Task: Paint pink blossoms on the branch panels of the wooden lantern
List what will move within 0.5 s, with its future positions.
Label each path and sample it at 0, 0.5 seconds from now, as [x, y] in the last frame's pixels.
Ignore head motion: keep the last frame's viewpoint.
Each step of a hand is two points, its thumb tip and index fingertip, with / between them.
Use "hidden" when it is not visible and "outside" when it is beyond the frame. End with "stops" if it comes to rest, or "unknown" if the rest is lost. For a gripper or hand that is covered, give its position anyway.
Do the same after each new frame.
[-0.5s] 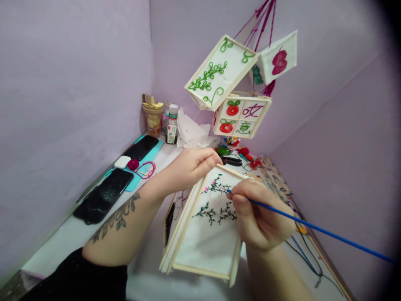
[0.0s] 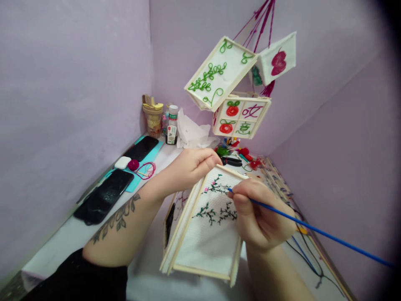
wooden lantern with branch panels: [204, 224] [202, 212]
blue paintbrush: [307, 225] outside
left hand: [220, 158]/[220, 169] [208, 150]/[210, 156]
right hand: [235, 194]/[230, 195] outside

